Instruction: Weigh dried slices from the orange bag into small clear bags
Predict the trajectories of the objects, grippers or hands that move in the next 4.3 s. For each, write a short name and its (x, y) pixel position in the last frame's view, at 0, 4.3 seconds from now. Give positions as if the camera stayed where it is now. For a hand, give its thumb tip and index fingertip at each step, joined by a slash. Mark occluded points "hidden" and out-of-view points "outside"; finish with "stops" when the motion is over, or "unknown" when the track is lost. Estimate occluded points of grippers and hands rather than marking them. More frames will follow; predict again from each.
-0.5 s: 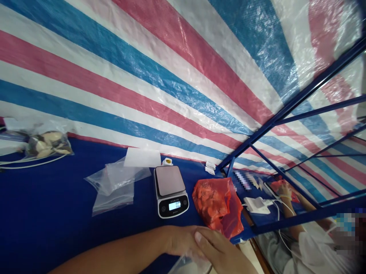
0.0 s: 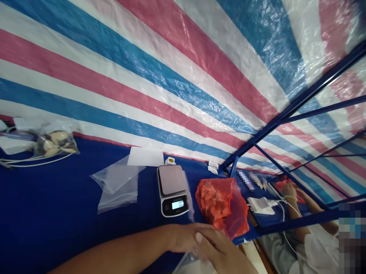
small clear zip bag: (193, 263) (189, 272)
left hand: (214, 265)/(220, 249) (214, 257)/(217, 241)

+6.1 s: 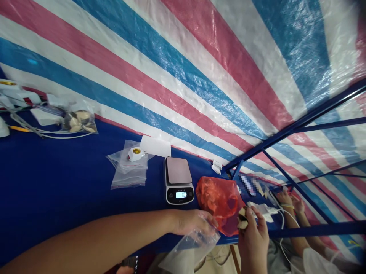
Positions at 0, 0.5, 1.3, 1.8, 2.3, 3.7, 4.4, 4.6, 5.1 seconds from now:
small clear zip bag: (190, 250) (190, 252) (191, 252) (193, 244) (202, 199) (184, 173) stops
handful of dried slices: (243, 219) (220, 222) (208, 222) (184, 255) (186, 206) (181, 166) stops
left hand: (214, 240)/(215, 227) (214, 245)/(216, 225) (215, 244)/(216, 237) (213, 229)/(217, 220) (211, 211)/(214, 228) (202, 230)/(214, 219) (206, 227)/(212, 225) (207, 221)/(212, 222) (208, 231)/(212, 219)
right hand: (247, 208)/(250, 208) (218, 216)/(214, 209) (206, 212)/(207, 217) (214, 210)/(215, 220) (229, 186)/(232, 200) (217, 204)/(210, 207) (213, 210)/(215, 211) (216, 211)/(217, 212) (219, 210)/(216, 213)

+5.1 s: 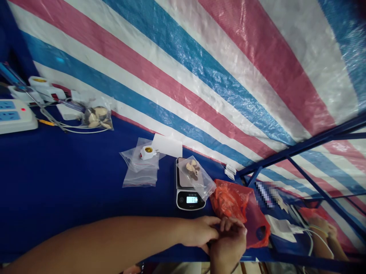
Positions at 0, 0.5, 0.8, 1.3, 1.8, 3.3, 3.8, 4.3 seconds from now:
left hand: (222, 246)/(226, 232) (215, 242)/(223, 229) (216, 243)/(222, 228) (217, 244)/(221, 230) (215, 247)/(221, 230) (223, 242)/(223, 229) (222, 245)/(224, 230) (220, 230)/(219, 226)
right hand: (235, 223)/(230, 226) (236, 220)/(227, 222) (236, 221)/(225, 219) (234, 219)/(224, 216) (234, 218)/(224, 218) (230, 215)/(222, 217) (229, 215)/(223, 220) (215, 222)/(209, 216)

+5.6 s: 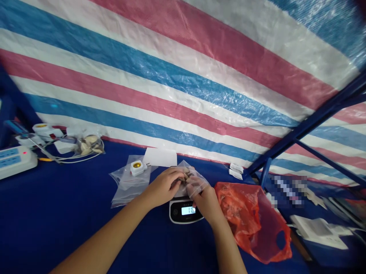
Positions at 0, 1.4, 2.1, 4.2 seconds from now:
left hand: (179, 181)/(186, 179) (186, 203)/(194, 205) (176, 178)/(170, 178) (167, 169)/(155, 181)
right hand: (190, 186)/(187, 177) (240, 246)/(240, 241) (229, 234)/(227, 238) (216, 224)/(215, 225)

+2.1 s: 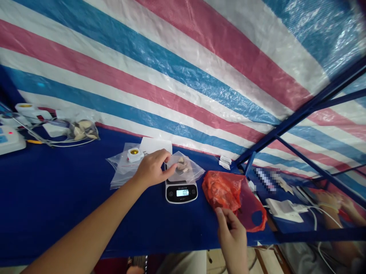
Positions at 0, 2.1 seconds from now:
left hand: (173, 163)/(168, 163) (166, 156)/(154, 165)
right hand: (217, 208)/(215, 214) (206, 202)/(205, 205)

